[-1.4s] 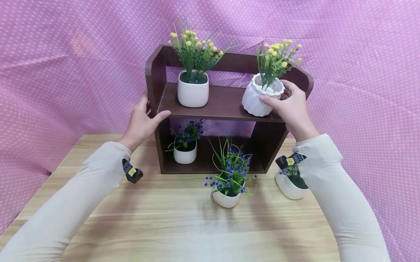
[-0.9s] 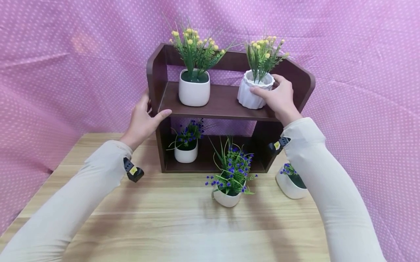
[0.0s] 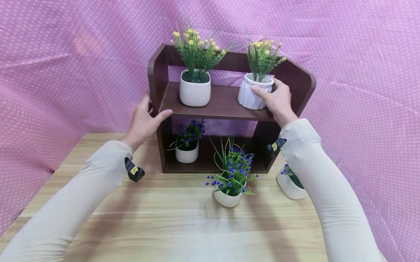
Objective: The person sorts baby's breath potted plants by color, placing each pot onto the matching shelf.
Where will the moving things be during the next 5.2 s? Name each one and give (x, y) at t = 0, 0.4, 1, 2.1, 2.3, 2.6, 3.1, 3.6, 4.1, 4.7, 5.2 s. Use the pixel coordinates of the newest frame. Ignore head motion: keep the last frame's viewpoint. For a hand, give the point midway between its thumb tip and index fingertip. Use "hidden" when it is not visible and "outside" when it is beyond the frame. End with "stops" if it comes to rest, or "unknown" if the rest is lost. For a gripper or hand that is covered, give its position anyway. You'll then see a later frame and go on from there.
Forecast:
purple flowers in white pot: (230, 184) (230, 184) (230, 184) (230, 184) (230, 184) (230, 184) (230, 184) (231, 184) (231, 185) (235, 177) (237, 158)
right hand: (255, 83) (257, 84) (270, 97) (259, 179) (252, 185) (243, 188) (235, 185) (230, 185) (233, 186) (239, 176) (240, 159)

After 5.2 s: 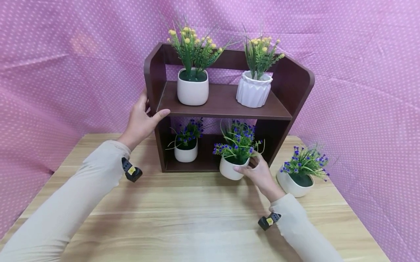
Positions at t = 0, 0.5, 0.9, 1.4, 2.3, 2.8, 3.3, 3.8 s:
purple flowers in white pot: (236, 157) (227, 150) (221, 146) stops
right hand: (239, 158) (229, 150) (222, 146) (221, 143) (225, 149) (224, 150) (235, 161) (251, 173)

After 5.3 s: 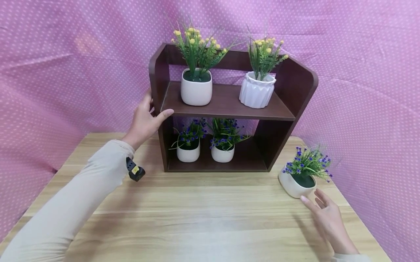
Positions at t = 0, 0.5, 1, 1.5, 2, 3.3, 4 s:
purple flowers in white pot: (302, 177) (302, 177) (302, 176) (301, 176) (297, 178) (270, 170) (262, 157)
right hand: (308, 192) (305, 183) (302, 182) (300, 181) (298, 183) (272, 175) (263, 164)

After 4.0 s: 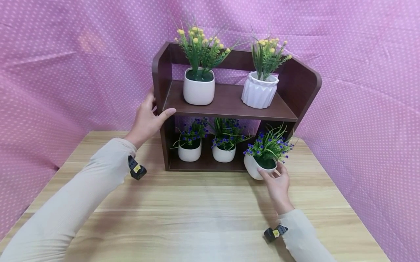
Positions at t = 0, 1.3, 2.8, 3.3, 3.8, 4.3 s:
purple flowers in white pot: (263, 157) (261, 155) hidden (255, 144) stops

